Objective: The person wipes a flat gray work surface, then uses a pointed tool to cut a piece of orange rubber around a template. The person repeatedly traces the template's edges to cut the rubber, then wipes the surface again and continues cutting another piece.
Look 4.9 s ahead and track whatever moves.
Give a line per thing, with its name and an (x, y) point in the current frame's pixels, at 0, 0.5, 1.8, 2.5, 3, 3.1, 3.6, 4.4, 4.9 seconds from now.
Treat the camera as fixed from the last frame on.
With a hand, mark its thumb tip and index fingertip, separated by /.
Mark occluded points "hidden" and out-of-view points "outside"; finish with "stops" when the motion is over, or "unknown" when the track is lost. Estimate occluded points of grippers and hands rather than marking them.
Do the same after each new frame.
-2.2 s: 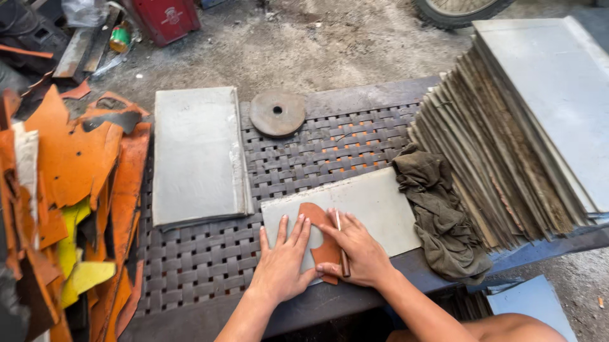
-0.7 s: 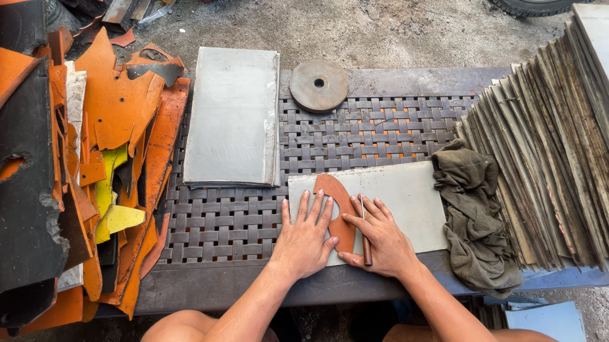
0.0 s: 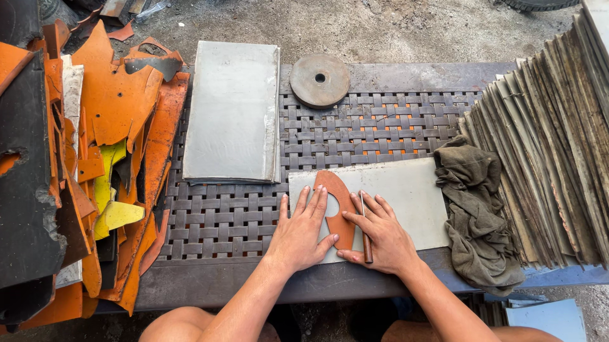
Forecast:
curved orange template: (341, 208) (339, 208) (345, 205) (347, 205) (343, 222) (346, 223) (349, 225) (339, 199) (344, 211)
pointed scribe with brown handle: (366, 233) (366, 233) (346, 135) (377, 249) (359, 299) (337, 297) (331, 269) (418, 278) (340, 192)
left hand: (335, 237)/(321, 190) (335, 237)/(323, 191) (332, 230)/(333, 189) (335, 221)/(333, 187) (337, 225)/(338, 200) (334, 239)/(338, 203) (333, 225)/(340, 205) (336, 218)/(344, 205) (328, 222)/(333, 196)
right hand: (338, 254)/(345, 213) (337, 255)/(345, 213) (324, 138)/(331, 154) (362, 225)/(371, 241) (349, 280)/(346, 262) (327, 279)/(331, 257) (318, 259)/(325, 246) (403, 253)/(396, 243) (325, 192)/(335, 192)

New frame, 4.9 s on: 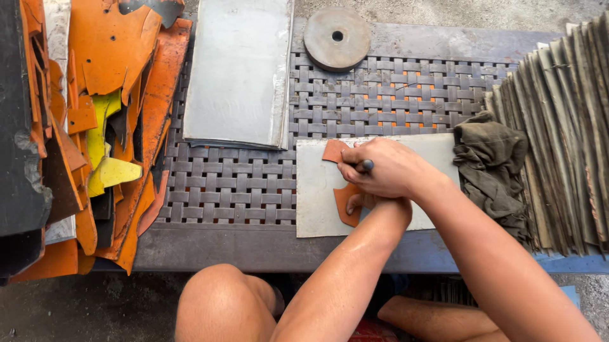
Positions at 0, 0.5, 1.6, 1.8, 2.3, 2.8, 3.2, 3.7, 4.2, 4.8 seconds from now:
curved orange template: (354, 187) (346, 182) (351, 184) (353, 181) (353, 180) (353, 181) (353, 177) (341, 234) (383, 199) (392, 196)
pointed scribe with brown handle: (357, 166) (338, 185) (336, 134) (334, 115) (330, 112) (381, 123) (427, 197) (420, 203) (414, 219) (411, 214)
flat gray metal sheet: (379, 185) (379, 185) (379, 185) (379, 185) (379, 185) (379, 185) (384, 191) (376, 198) (382, 192) (382, 192)
left hand: (337, 198)/(344, 170) (337, 198)/(345, 169) (339, 199)/(346, 164) (340, 200)/(346, 164) (339, 201)/(346, 165) (337, 199)/(347, 167) (350, 221)/(344, 206) (317, 212)/(327, 198) (374, 235)/(364, 181) (374, 228)/(370, 177)
right hand: (341, 165)/(350, 166) (335, 191)/(340, 186) (308, 141)/(328, 143) (309, 120)/(326, 134) (309, 119)/(326, 134) (360, 120)/(365, 116) (404, 194)/(426, 185) (404, 194)/(417, 191) (385, 240)/(396, 192) (377, 245)/(393, 188)

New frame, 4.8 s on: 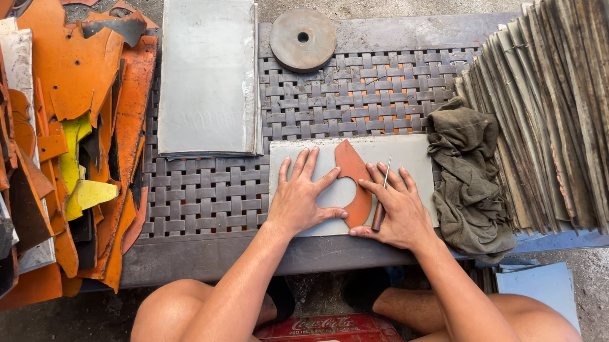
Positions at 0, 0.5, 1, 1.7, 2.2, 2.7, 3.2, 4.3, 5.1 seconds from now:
pointed scribe with brown handle: (381, 203) (381, 201) (381, 201) (380, 202) (380, 202) (379, 201) (379, 203) (392, 140) (360, 256)
left hand: (347, 221)/(340, 171) (348, 218)/(339, 167) (347, 217)/(338, 166) (342, 225)/(338, 166) (340, 224)/(338, 166) (340, 225)/(338, 167) (343, 218)/(337, 166) (343, 203)/(344, 191) (342, 203)/(346, 184)
right hand: (350, 236)/(361, 179) (349, 235)/(361, 179) (349, 236)/(360, 178) (349, 236)/(359, 180) (350, 233)/(359, 180) (349, 233)/(359, 180) (349, 233)/(360, 183) (372, 132)/(364, 138) (353, 237)/(355, 247)

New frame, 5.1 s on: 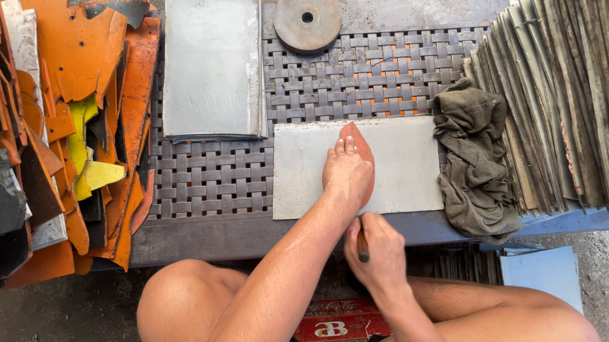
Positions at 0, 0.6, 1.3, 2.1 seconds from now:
pointed scribe with brown handle: (362, 239) (395, 239) (400, 228) (391, 239)
right hand: (355, 221)/(357, 231) (379, 221)/(367, 221) (379, 209)/(371, 213) (372, 223)/(380, 232)

